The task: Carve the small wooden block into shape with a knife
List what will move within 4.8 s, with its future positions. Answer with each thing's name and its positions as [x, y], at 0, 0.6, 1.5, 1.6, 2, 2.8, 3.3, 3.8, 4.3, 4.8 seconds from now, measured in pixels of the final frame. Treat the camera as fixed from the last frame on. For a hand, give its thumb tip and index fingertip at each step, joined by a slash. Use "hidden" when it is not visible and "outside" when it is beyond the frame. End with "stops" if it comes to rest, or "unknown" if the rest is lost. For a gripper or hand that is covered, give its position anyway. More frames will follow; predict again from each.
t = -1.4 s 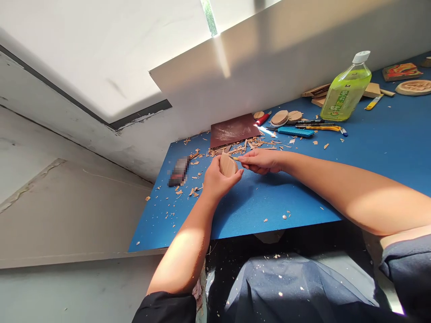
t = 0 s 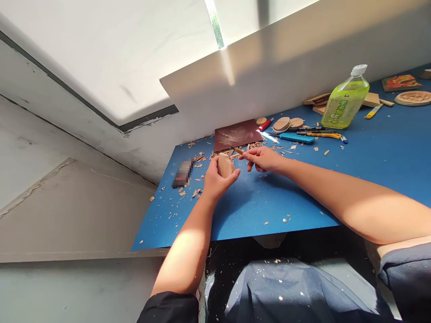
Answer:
thin carving knife: [241, 153] [240, 148] [240, 164] [240, 164] [238, 162] [242, 164] [243, 164] [242, 166] [239, 164] [236, 162]
left hand: [240, 171]/[225, 158] [238, 170]/[224, 159] [242, 178]/[231, 161] [242, 177]/[229, 160] [242, 172]/[226, 158] [245, 179]/[233, 162] [245, 178]/[233, 162] [245, 178]/[233, 162] [245, 173]/[228, 160] [243, 171]/[225, 159]
right hand: [241, 154]/[239, 161] [243, 156]/[238, 153] [239, 165]/[250, 173] [239, 164]/[251, 172] [236, 162]/[247, 171] [242, 164]/[255, 171] [242, 164]/[254, 172] [241, 165]/[252, 172] [236, 163]/[247, 172] [234, 161]/[242, 171]

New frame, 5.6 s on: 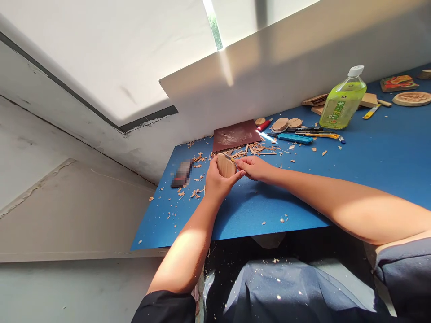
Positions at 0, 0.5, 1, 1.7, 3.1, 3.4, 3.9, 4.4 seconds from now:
thin carving knife: [233, 160] [237, 158] [239, 164] [249, 149] [229, 150] [229, 159] [235, 149] [229, 160]
left hand: [244, 173]/[223, 157] [236, 172]/[228, 160] [242, 175]/[231, 162] [236, 171]/[224, 161] [235, 170]/[224, 160] [235, 171]/[225, 162] [233, 168]/[225, 163] [234, 171]/[228, 165]
right hand: [230, 160]/[241, 171] [239, 163]/[243, 167] [239, 166]/[246, 166] [249, 152]/[256, 152] [233, 155]/[239, 157] [232, 164]/[240, 165] [237, 151]/[247, 150] [230, 163]/[238, 165]

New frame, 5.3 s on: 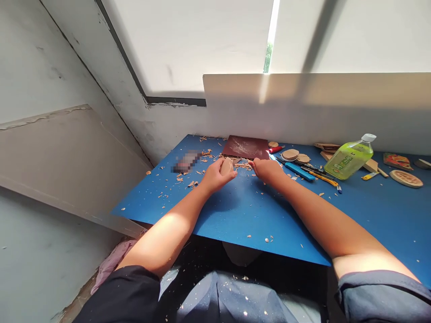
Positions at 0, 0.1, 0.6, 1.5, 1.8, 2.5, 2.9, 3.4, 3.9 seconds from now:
thin carving knife: [248, 161] [248, 162] [240, 166] [241, 164] [246, 158] [250, 161] [237, 169] [242, 166] [237, 169]
right hand: [248, 163]/[255, 167] [248, 162]/[254, 167] [241, 168]/[248, 169] [245, 164]/[252, 166] [249, 161]/[253, 166] [249, 162]/[256, 165] [236, 171]/[241, 176] [244, 166]/[249, 170] [237, 171]/[241, 177]

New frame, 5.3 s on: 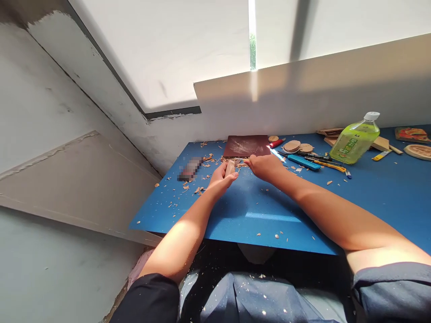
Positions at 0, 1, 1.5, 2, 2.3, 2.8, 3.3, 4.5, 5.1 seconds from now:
thin carving knife: [244, 160] [250, 156] [235, 173] [235, 172] [238, 168] [236, 172] [236, 172] [244, 161] [238, 166]
right hand: [248, 161]/[256, 162] [250, 158]/[255, 165] [236, 174]/[241, 179] [237, 173]/[242, 177] [239, 171]/[244, 175] [238, 173]/[244, 176] [238, 174]/[243, 177] [247, 163]/[254, 164] [241, 167]/[248, 168]

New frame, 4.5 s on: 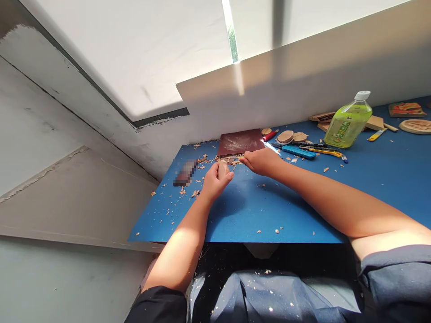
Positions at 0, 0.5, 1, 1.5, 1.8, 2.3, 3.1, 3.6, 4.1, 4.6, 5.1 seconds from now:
thin carving knife: [238, 158] [232, 164] [247, 156] [238, 153] [230, 172] [231, 171] [233, 165] [231, 168] [235, 164] [233, 170] [239, 159]
right hand: [240, 160]/[249, 160] [235, 165]/[243, 165] [246, 158]/[251, 158] [238, 158]/[244, 162] [232, 173]/[238, 176] [232, 173]/[239, 176] [235, 166]/[244, 166] [233, 169]/[241, 175] [236, 166]/[244, 168] [234, 173]/[240, 180] [241, 161]/[250, 162]

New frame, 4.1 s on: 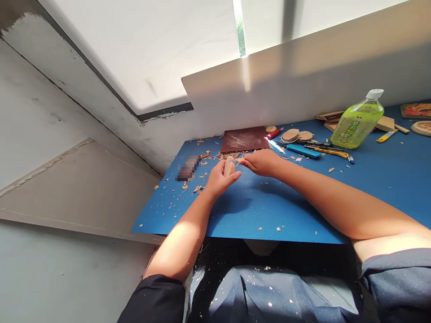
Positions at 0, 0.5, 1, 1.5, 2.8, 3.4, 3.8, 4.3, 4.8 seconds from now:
left hand: [241, 174]/[233, 169] [241, 175]/[233, 169] [241, 173]/[230, 171] [239, 175]/[229, 168] [240, 175]/[230, 166] [238, 173]/[227, 165] [240, 174]/[229, 168] [238, 172]/[233, 169] [232, 170]/[230, 165]
right hand: [239, 163]/[247, 165] [237, 170]/[243, 177] [244, 158]/[254, 160] [236, 166]/[245, 170] [239, 166]/[248, 168] [237, 164]/[244, 169] [239, 163]/[249, 163] [235, 166]/[240, 172] [241, 156]/[246, 163]

